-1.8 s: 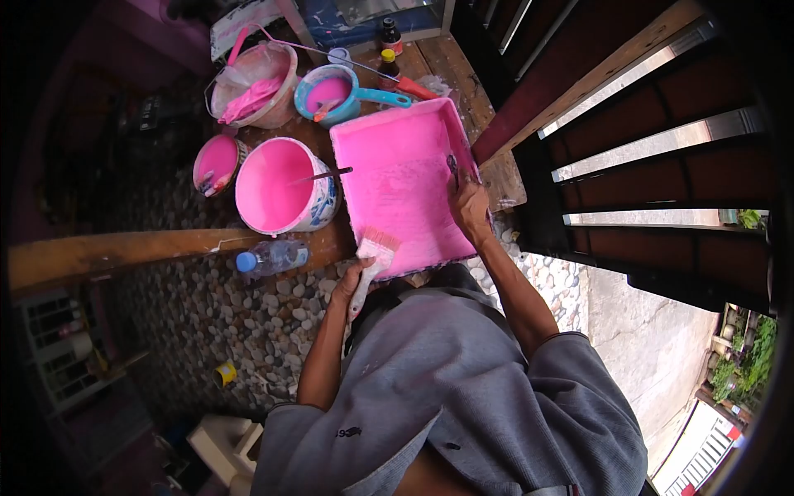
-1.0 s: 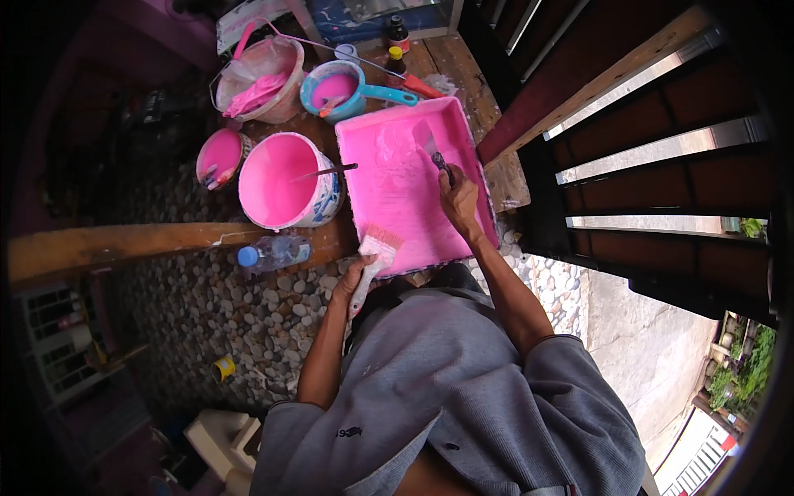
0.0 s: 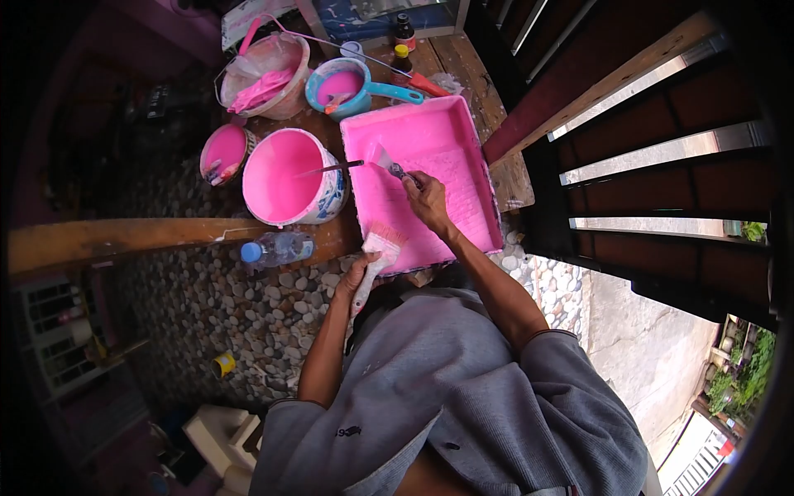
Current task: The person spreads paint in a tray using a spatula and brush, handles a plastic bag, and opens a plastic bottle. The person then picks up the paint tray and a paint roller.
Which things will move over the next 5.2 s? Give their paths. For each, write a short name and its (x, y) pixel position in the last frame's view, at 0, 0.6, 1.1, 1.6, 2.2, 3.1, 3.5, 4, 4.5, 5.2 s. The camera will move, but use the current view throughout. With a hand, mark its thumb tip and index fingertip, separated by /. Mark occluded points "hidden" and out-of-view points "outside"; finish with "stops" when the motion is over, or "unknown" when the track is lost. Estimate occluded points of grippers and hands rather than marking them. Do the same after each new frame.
metal spatula with dark handle: (388, 165) (392, 157) (412, 156) (431, 152) (452, 153) (461, 148) (457, 147) (431, 160) (414, 163) (401, 157)
right hand: (408, 178)/(408, 180) (401, 170)/(401, 172) (418, 170)/(419, 171) (436, 170)/(438, 167) (461, 170)/(463, 167) (465, 168)/(469, 161) (468, 167)/(471, 157) (455, 175)/(455, 173) (434, 174)/(434, 173) (412, 169)/(411, 170)

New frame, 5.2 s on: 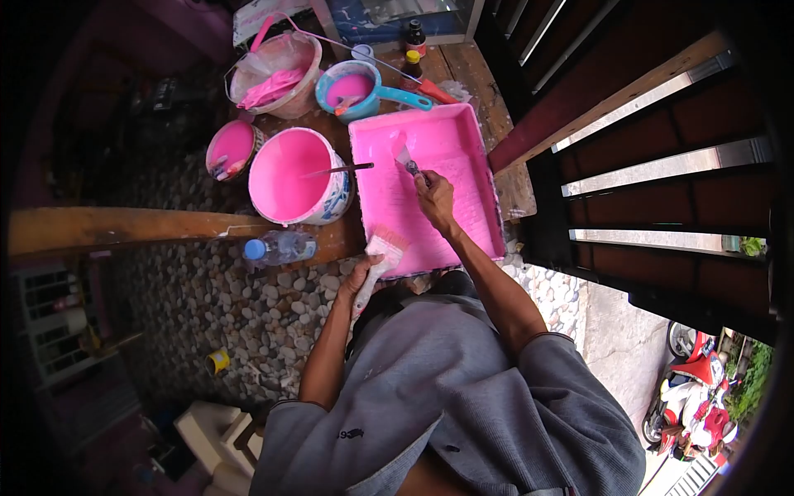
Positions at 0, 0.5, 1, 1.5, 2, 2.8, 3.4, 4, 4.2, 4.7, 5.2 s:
metal spatula with dark handle: (408, 162) (417, 154) (426, 162) (464, 159) (465, 157) (425, 171) (388, 183) (386, 159) (391, 154) (444, 150) (472, 156)
right hand: (419, 175)/(417, 176) (424, 173)/(423, 172) (446, 180)/(443, 179) (471, 175)/(471, 174) (472, 173)/(474, 172) (442, 188)/(440, 189) (400, 199)/(401, 203) (400, 176)/(401, 176) (407, 172)/(408, 171) (459, 173)/(462, 171) (472, 176)/(476, 172)

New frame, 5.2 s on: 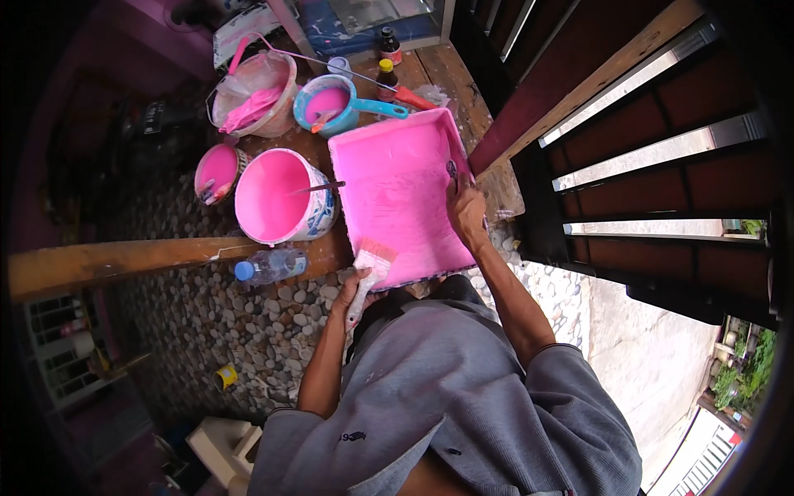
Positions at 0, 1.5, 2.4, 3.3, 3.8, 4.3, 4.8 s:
metal spatula with dark handle: (450, 161) (430, 185) (427, 211) (417, 210) (416, 206) (403, 201) (398, 200)
white paintbrush: (370, 270) (369, 271) (376, 274) (426, 241) (435, 228) (454, 230) (434, 212)
left hand: (366, 268)/(378, 265) (368, 265)/(382, 266) (371, 289)/(379, 290) (427, 270)/(426, 279) (424, 235)/(426, 241) (406, 231)/(408, 234) (397, 224)/(404, 232)
right hand: (452, 182)/(456, 177) (445, 217)/(448, 204) (429, 242)/(428, 248) (420, 245)/(418, 252) (424, 245)/(421, 247) (461, 257)/(469, 228) (443, 238)/(450, 221)

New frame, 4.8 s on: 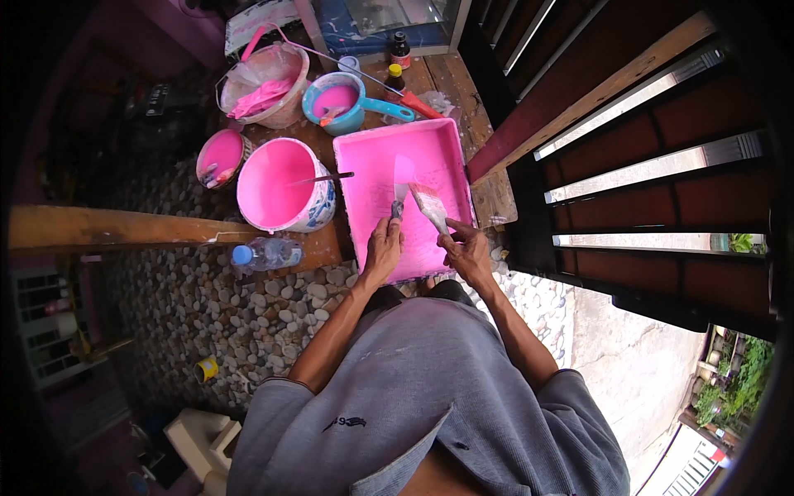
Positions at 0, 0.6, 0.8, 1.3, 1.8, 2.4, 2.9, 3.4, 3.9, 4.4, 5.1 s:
metal spatula with dark handle: (399, 197) (396, 201) (398, 201) (398, 202) (392, 205) (373, 261) (371, 264) (372, 268) (361, 265) (383, 253) (379, 253)
white paintbrush: (434, 211) (421, 163) (435, 163) (427, 203) (417, 185) (438, 177) (440, 203) (448, 232) (433, 241) (420, 243) (417, 253)
left hand: (397, 220)/(403, 229) (386, 226)/(395, 233) (389, 226)/(395, 230) (403, 231)/(396, 223) (396, 231)/(390, 224) (366, 277)/(367, 279) (365, 281)/(361, 286) (366, 279)/(370, 281) (356, 284)/(361, 293) (381, 282)/(385, 283) (382, 279)/(387, 278)
right hand: (442, 236)/(448, 221) (424, 179)/(429, 181) (439, 179)/(441, 179) (436, 226)/(443, 211) (423, 203)/(427, 205) (443, 196)/(447, 190) (452, 223)/(451, 208) (459, 242)/(456, 252) (443, 263)/(444, 250) (429, 268)/(430, 254) (425, 274)/(432, 262)

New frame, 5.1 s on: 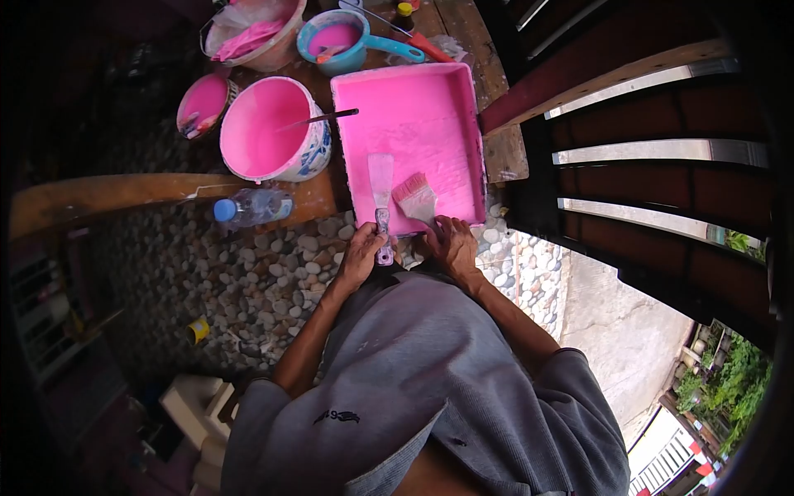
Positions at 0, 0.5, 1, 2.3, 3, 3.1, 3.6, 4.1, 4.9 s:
metal spatula with dark handle: (381, 205) (449, 190) (464, 184) (481, 179) (457, 176) (449, 158) (469, 167) (469, 167) (446, 137)
white paintbrush: (421, 206) (422, 207) (422, 207) (422, 207) (422, 207) (422, 207) (421, 208) (420, 201) (410, 126)
left hand: (384, 235)/(389, 233) (434, 263)/(426, 259) (414, 230)/(420, 231) (416, 228)/(425, 232) (415, 231)/(422, 233) (416, 231)/(423, 234) (433, 229)/(439, 233) (436, 211)/(436, 215) (407, 138)/(411, 155)
right hand: (431, 230)/(439, 217) (453, 217)/(455, 221) (469, 202)/(472, 198) (486, 193)/(492, 200) (462, 192)/(471, 190) (457, 177)/(467, 172) (474, 190)/(481, 184) (479, 192)/(485, 180) (468, 156)/(465, 142)

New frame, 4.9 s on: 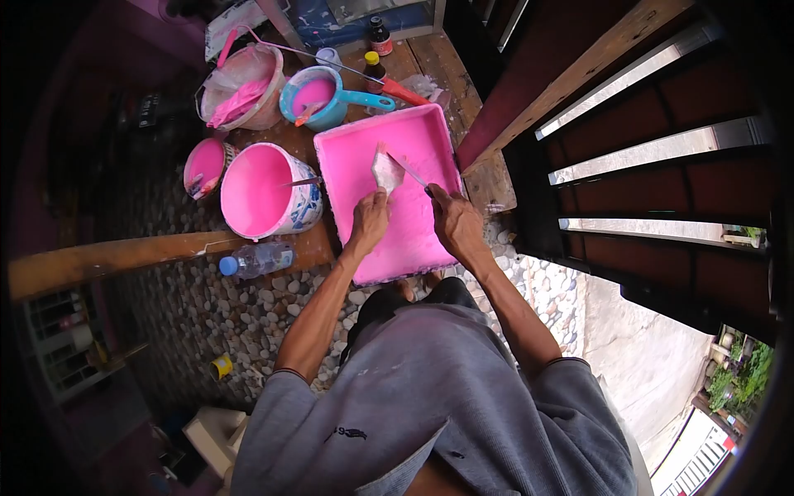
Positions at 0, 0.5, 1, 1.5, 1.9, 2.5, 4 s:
metal spatula with dark handle: (419, 182) (439, 174) (426, 185) (429, 187) (446, 210) (397, 256) (346, 277)
white paintbrush: (387, 175) (393, 171) (393, 179) (392, 183) (383, 248) (377, 268) (342, 280)
pink paint tray: (392, 191) (392, 191) (392, 191) (392, 191) (392, 191) (392, 191) (384, 215)
left hand: (381, 189)/(390, 204) (388, 191)/(391, 200) (395, 200)/(392, 202) (391, 203)/(388, 204) (378, 271)/(369, 265) (372, 291)/(368, 295) (385, 289)/(385, 276)
right hand: (436, 201)/(434, 188) (448, 190)/(449, 174) (442, 209)/(439, 193) (443, 208)/(441, 193) (458, 230)/(457, 215) (397, 288)/(396, 267) (428, 265)/(427, 265)

